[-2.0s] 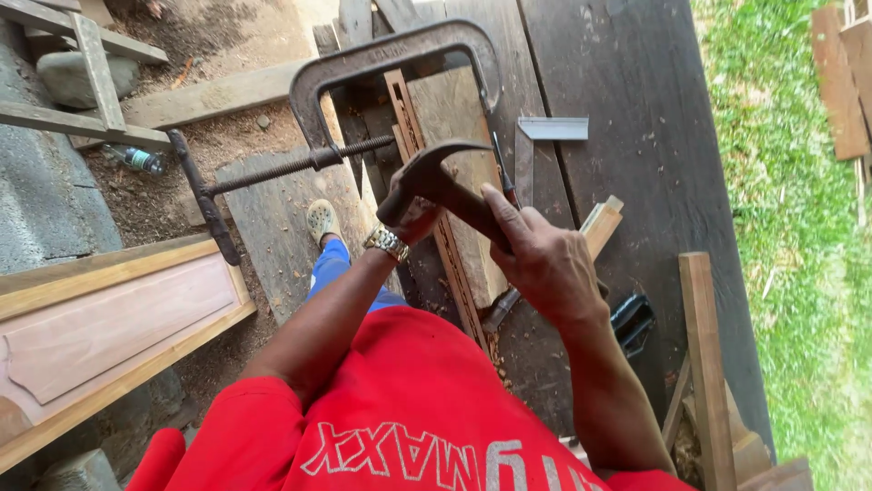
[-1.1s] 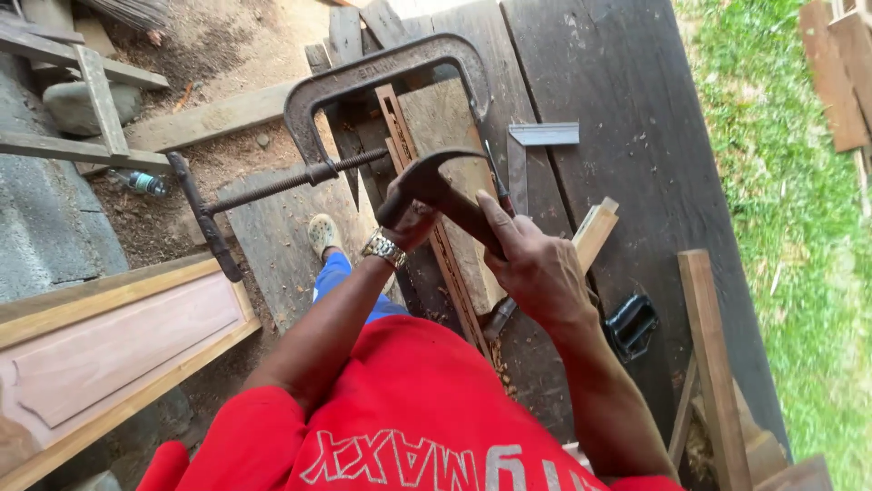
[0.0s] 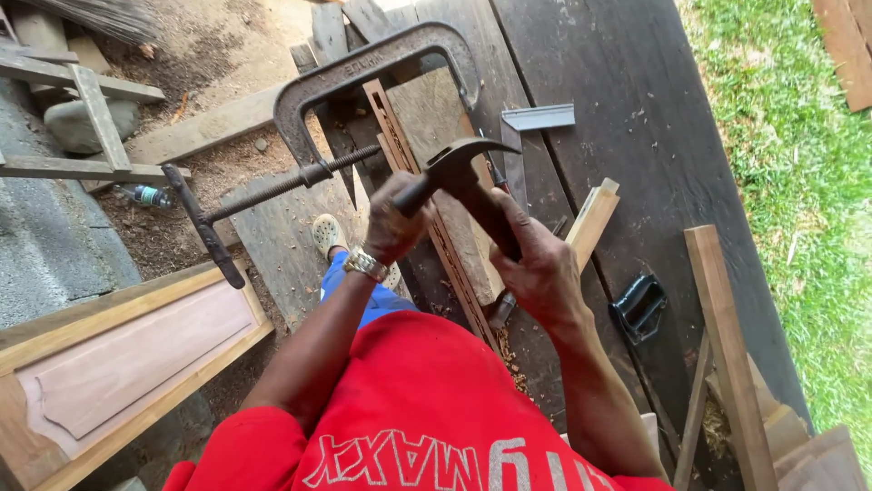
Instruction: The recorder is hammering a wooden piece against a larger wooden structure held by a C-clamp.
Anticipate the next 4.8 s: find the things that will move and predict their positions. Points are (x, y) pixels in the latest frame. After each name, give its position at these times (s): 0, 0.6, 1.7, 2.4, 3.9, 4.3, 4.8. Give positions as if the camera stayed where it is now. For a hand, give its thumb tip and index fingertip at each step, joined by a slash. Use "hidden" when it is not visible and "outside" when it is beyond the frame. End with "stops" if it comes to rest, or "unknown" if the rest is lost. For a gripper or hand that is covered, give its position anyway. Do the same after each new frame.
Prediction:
claw hammer: (476, 199) (487, 203) (471, 210) (433, 219) (470, 203) stops
chisel with worn wooden handle: (399, 209) (384, 182) (386, 199) hidden (393, 213) (377, 184) (384, 193)
left hand: (431, 196)/(419, 186) (420, 183)/(414, 177) (406, 190)/(411, 183) (433, 208)/(425, 191) (424, 209)/(418, 200) (416, 187)/(405, 177) (422, 190)/(417, 187)
right hand: (496, 245)/(503, 186) (506, 251)/(518, 195) (497, 254)/(501, 200) (479, 257)/(467, 195) (500, 249)/(497, 188) (506, 251)/(505, 191) (508, 255)/(511, 194)

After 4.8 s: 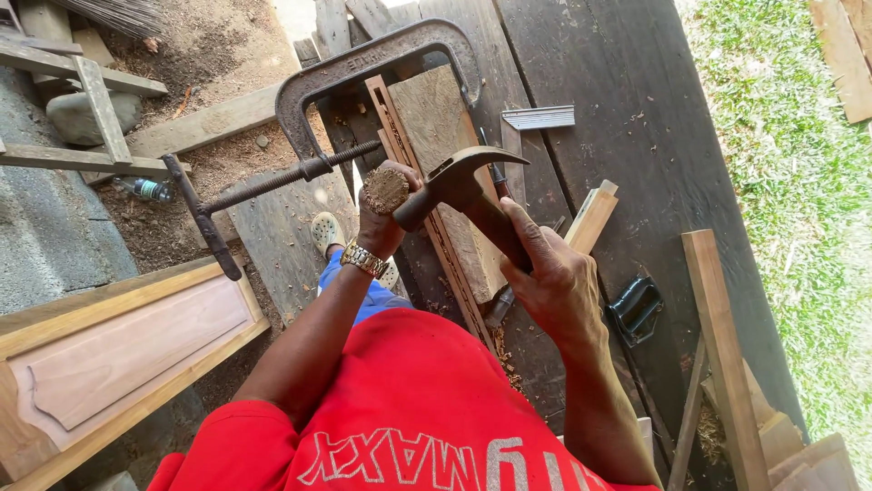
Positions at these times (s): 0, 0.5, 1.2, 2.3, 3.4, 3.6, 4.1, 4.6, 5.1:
claw hammer: (477, 207) (477, 208) (471, 213) (439, 232) (452, 226) (454, 230) (463, 226) (516, 250) (487, 300)
chisel with worn wooden handle: (386, 191) (382, 194) (389, 208) hidden hidden hidden (413, 199) (421, 215) (432, 225)
left hand: (424, 188)/(419, 185) (424, 192)/(417, 189) (434, 214)/(421, 192) (439, 210)/(432, 198) (452, 208)/(441, 189) (452, 209)/(442, 188) (440, 207)/(435, 188) (438, 231)/(431, 185) (453, 241)/(443, 224)
right hand: (509, 257)/(513, 195) (509, 258)/(514, 199) (503, 259)/(506, 201) (481, 262)/(466, 213) (489, 260)/(482, 211) (490, 263)/(489, 211) (492, 258)/(489, 208) (503, 285)/(529, 258) (468, 324)/(487, 313)

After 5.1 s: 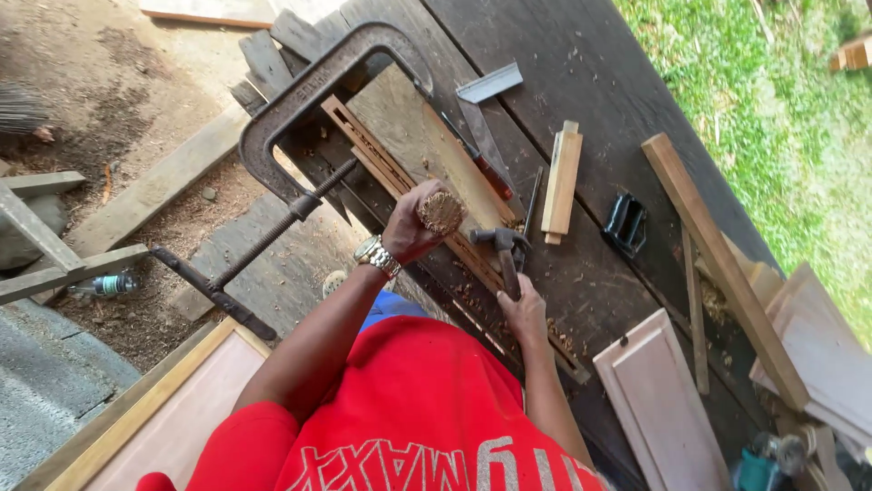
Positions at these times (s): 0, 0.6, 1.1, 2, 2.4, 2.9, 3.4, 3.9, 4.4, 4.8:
claw hammer: (507, 263) (513, 249) (529, 244) (549, 252) (557, 223) (553, 225) (556, 217) (545, 205) (516, 195) (504, 197)
chisel with worn wooden handle: (440, 211) (441, 188) (413, 170) (409, 188) (409, 185) (409, 191) (404, 199) (419, 201) (416, 193) (412, 192)
left hand: (466, 219)/(450, 207) (468, 186)/(449, 177) (447, 159)/(432, 163) (442, 172)/(432, 176) (444, 169)/(434, 171) (443, 177)/(433, 178) (437, 181)/(431, 183) (451, 183)/(440, 187) (456, 193)/(435, 178) (460, 195)/(436, 175)
right hand: (499, 293)/(512, 276) (498, 292)/(526, 255) (538, 282)/(539, 235) (567, 291)/(559, 246) (574, 273)/(571, 220) (573, 273)/(568, 224) (576, 269)/(571, 218) (571, 255)/(564, 203) (552, 241)/(547, 194) (547, 237)/(536, 195)

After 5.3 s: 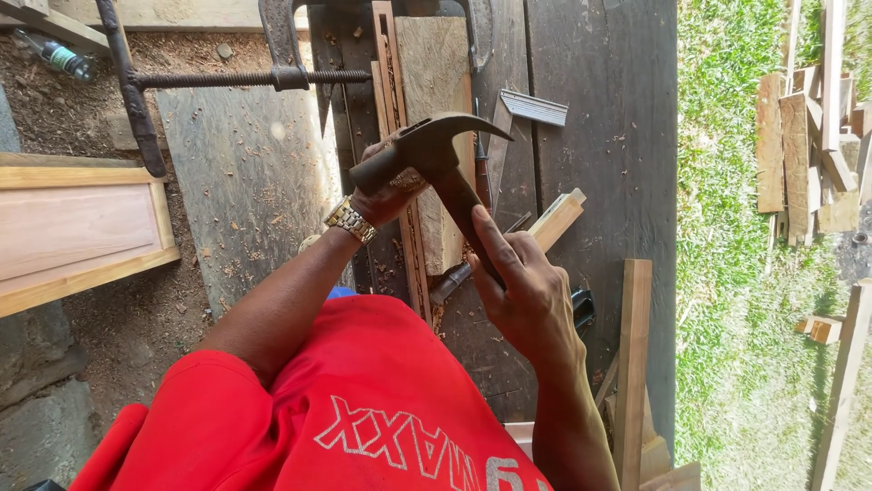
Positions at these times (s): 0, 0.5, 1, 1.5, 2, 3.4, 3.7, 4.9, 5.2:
claw hammer: (456, 195) (460, 199) (473, 206) (494, 220) (452, 199) (509, 202) (508, 203) (445, 188) (448, 193)
chisel with worn wooden handle: (405, 173) (408, 177) (409, 148) (417, 159) (416, 163) (387, 133) (385, 131) (397, 147) (405, 170)
left hand: (433, 181)/(417, 141) (437, 179)/(431, 144) (442, 180)/(435, 141) (444, 177)/(438, 142) (445, 173)/(441, 149) (427, 144)/(418, 140) (427, 145)/(418, 140) (430, 175)/(426, 146) (439, 177)/(432, 147)
right hand: (471, 259)/(482, 208) (478, 254)/(484, 212) (483, 262)/(497, 225) (487, 263)/(504, 228) (477, 260)/(480, 215) (506, 271)/(531, 224) (505, 271)/(528, 223) (475, 250)/(470, 200) (478, 253)/(471, 205)

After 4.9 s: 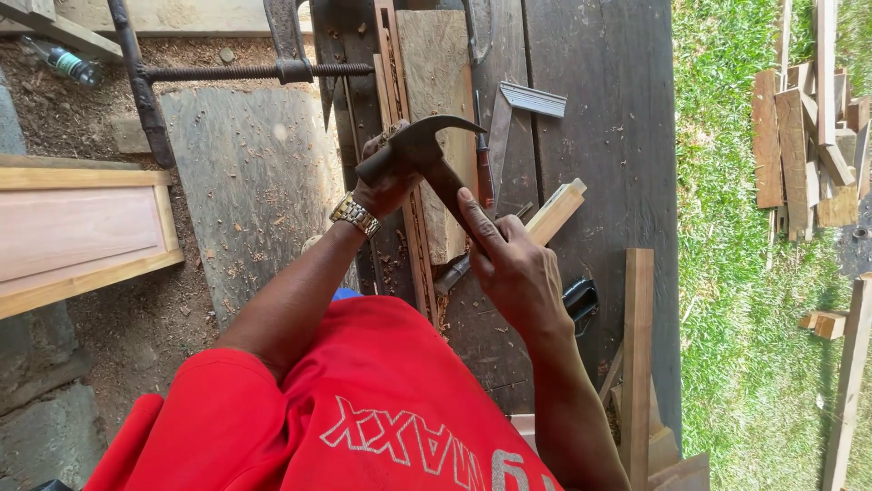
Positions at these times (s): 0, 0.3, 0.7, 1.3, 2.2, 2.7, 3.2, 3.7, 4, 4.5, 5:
claw hammer: (444, 183) (447, 188) (467, 185) (455, 190) (497, 199) (493, 202) (474, 197) (460, 200) (449, 201) (470, 199) (487, 202)
chisel with worn wooden handle: (396, 145) (405, 168) (407, 168) (411, 169) (399, 148) (395, 153) (408, 160) (411, 174) (413, 187) (425, 180) (422, 167)
left hand: (429, 173)/(425, 143) (438, 174)/(431, 145) (450, 171)/(444, 145) (446, 167)/(442, 146) (412, 164)/(425, 152) (421, 163)/(425, 156) (438, 188)/(420, 143) (444, 187)/(437, 153) (450, 190)/(445, 155) (458, 189)/(455, 150) (462, 188)/(455, 155)
right hand: (474, 245)/(469, 194) (478, 248)/(470, 199) (485, 247)/(491, 201) (478, 253)/(479, 200) (502, 267)/(522, 219) (498, 269)/(516, 220) (489, 264)/(501, 216) (485, 261)/(488, 218) (485, 264)/(477, 216) (490, 262)/(495, 215) (493, 258)/(508, 222)

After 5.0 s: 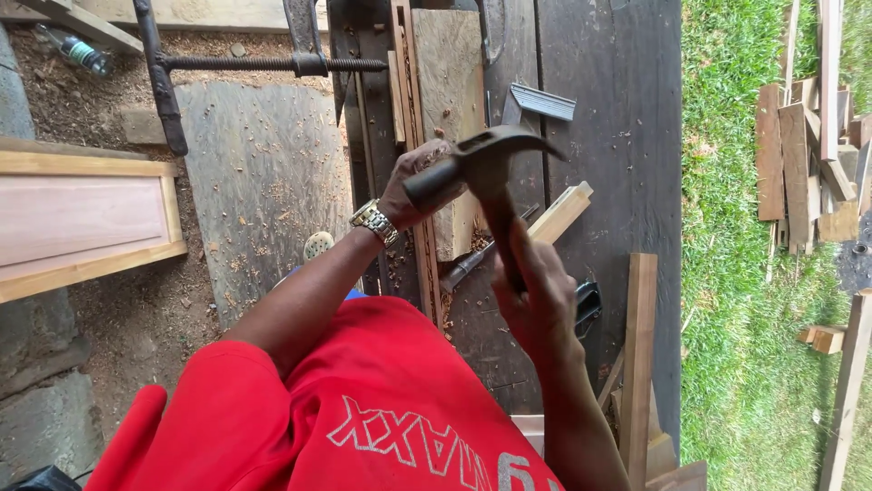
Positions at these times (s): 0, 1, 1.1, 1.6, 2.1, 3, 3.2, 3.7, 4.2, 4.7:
claw hammer: (495, 202) (516, 203) (521, 203) (519, 204) (508, 201) (461, 201) (455, 202) (466, 201) (478, 202) (468, 200)
chisel with worn wooden handle: (429, 166) (414, 147) (409, 148) (406, 159) (403, 164) (402, 170) (410, 185) (423, 188) (428, 179) (428, 182)
left hand: (468, 188)/(462, 155) (443, 166)/(441, 153) (441, 166)/(440, 154) (438, 176)/(436, 165) (436, 179)/(433, 165) (441, 199)/(426, 154) (446, 200)/(438, 159) (457, 195)/(454, 158) (466, 197)/(463, 161) (466, 194)/(463, 170)
right hand: (498, 259)/(516, 223) (516, 270)/(539, 224) (519, 269)/(543, 224) (521, 271)/(544, 226) (513, 268)/(536, 223) (489, 266)/(490, 219) (491, 270)/(483, 219) (495, 271)/(498, 220) stops

